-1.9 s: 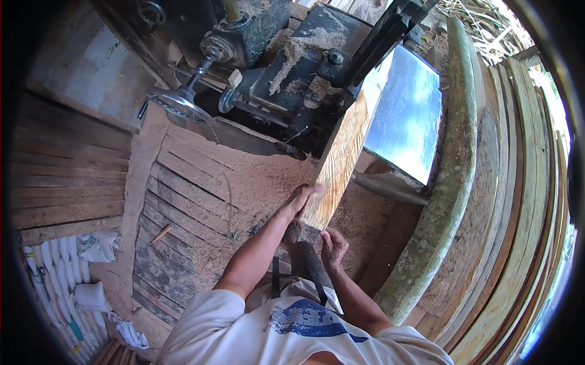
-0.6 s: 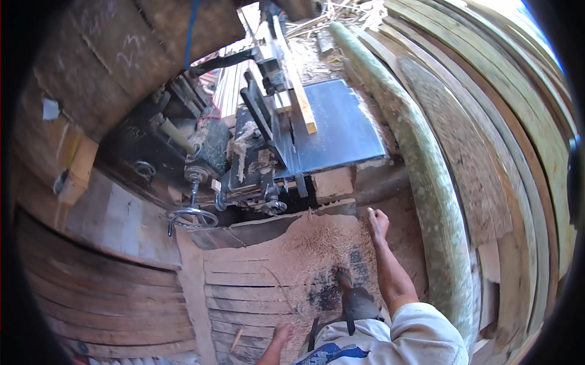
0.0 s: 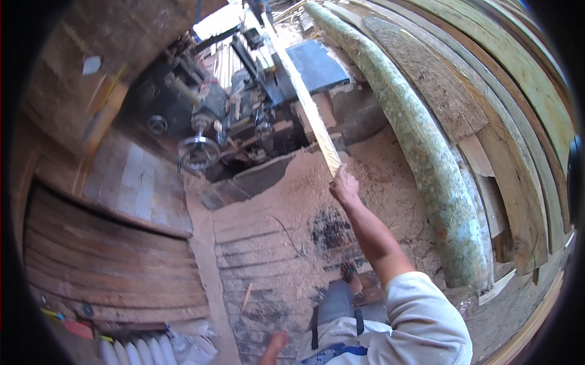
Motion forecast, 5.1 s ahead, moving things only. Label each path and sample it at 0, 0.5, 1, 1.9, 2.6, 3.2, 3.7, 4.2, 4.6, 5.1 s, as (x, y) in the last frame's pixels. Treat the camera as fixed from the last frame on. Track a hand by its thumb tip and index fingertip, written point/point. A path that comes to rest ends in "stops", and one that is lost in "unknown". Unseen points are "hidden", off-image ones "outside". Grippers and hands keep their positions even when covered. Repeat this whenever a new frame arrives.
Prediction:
long pale wooden plank with orange grain: (306, 102) (366, 272) outside outside outside outside (331, 303) (303, 192) (290, 136) (281, 114)
left hand: (288, 331)/(289, 335) outside outside unknown
right hand: (330, 182)/(348, 165) (380, 343)/(380, 333) outside outside outside outside (345, 341)/(344, 325) (322, 241)/(322, 234) (300, 167)/(302, 166) (308, 177)/(307, 164)

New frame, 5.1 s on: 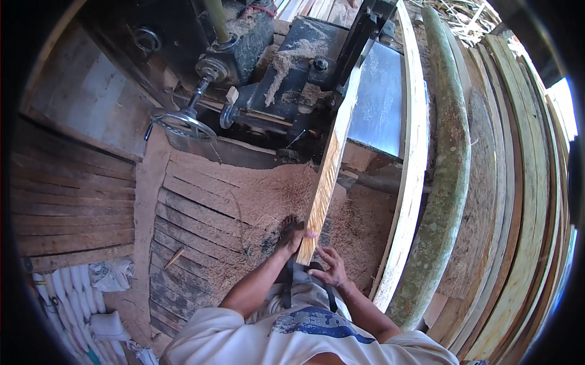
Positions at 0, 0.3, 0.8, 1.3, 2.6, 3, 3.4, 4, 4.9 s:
long pale wooden plank with orange grain: (335, 151) (341, 136) (358, 95) (358, 95) (304, 308) (281, 353) outside outside outside
left hand: (314, 235)/(318, 229) (326, 158)/(331, 169) (336, 234)/(330, 238) (239, 268)/(234, 271) (215, 364)/(214, 362) outside outside outside outside
right hand: (311, 265)/(319, 242) (330, 198)/(331, 197) (345, 145)/(342, 143) (329, 266)/(326, 264) outside/(275, 357) outside outside outside outside

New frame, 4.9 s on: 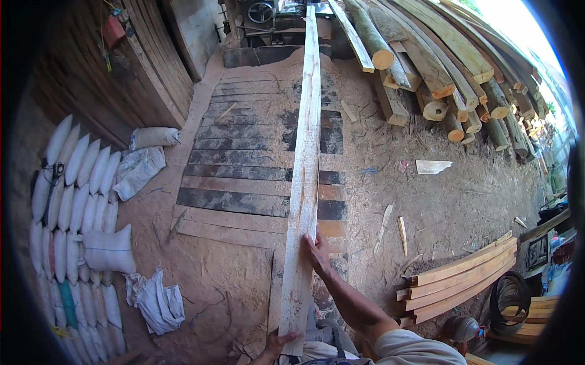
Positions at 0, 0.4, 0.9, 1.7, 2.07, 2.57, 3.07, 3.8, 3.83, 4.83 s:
long pale wooden plank with orange grain: (306, 173) (300, 133) (302, 81) (306, 26) (306, 14) (307, 4) outside outside outside (317, 34)
left hand: (296, 337)/(293, 327) (289, 304)/(287, 300) (299, 227)/(297, 230) (306, 91)/(305, 99) (309, 58)/(309, 65) (312, 28)/(314, 33) (320, 30)/(320, 35) (309, 30)/(306, 35) (311, 27)/(309, 32) (315, 45)/(314, 53)
right hand: (307, 237)/(315, 226) (301, 200)/(310, 192) (309, 136)/(312, 134) (311, 57)/(313, 58) (312, 43)/(315, 45) (316, 32)/(317, 32) (313, 19)/(312, 22) (340, 36)/(341, 40) (339, 32)/(341, 36) (318, 88)/(323, 97)

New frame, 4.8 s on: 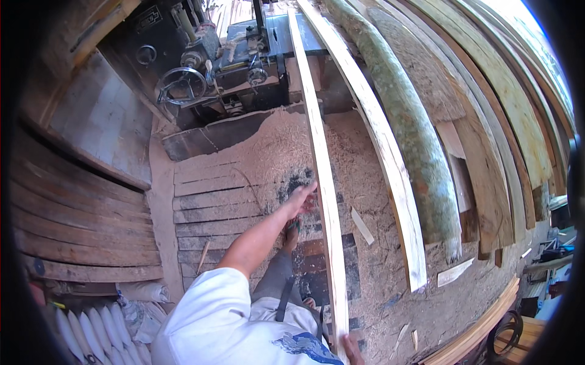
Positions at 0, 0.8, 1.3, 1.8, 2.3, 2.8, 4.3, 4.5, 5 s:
long pale wooden plank with orange grain: (324, 178) (309, 214) (293, 122) (286, 91) (289, 91) (285, 59) hidden hidden hidden
long pale wooden plank: (381, 132) (381, 132) (381, 132) (381, 132) (381, 132) (381, 132) (373, 173) (350, 166) (334, 183)
left hand: (318, 187)/(318, 200) (319, 233)/(322, 237) (294, 109)/(299, 120) (310, 210)/(313, 207) (282, 84)/(285, 89) (290, 89)/(297, 101) (279, 248)/(275, 253) (296, 269)/(293, 274) (364, 350)/(356, 341)
right hand: (341, 328)/(345, 321) (332, 353)/(335, 353) (325, 296)/(327, 304) (300, 139)/(309, 161) (304, 186)/(314, 181) (289, 81)/(294, 83) (394, 223)/(392, 226) (371, 226)/(367, 235) (350, 323)/(364, 313)

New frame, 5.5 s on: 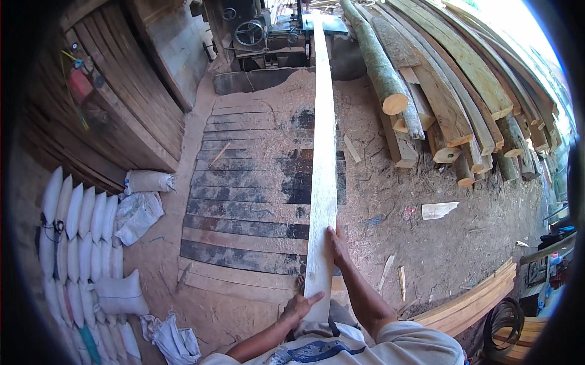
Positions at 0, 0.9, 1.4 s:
long pale wooden plank: (324, 160) (307, 294) (307, 215)
left hand: (322, 295)/(317, 290) outside (299, 362)/(294, 354)
right hand: (330, 227)/(336, 216) (310, 341)/(318, 326) (311, 281)/(320, 266)

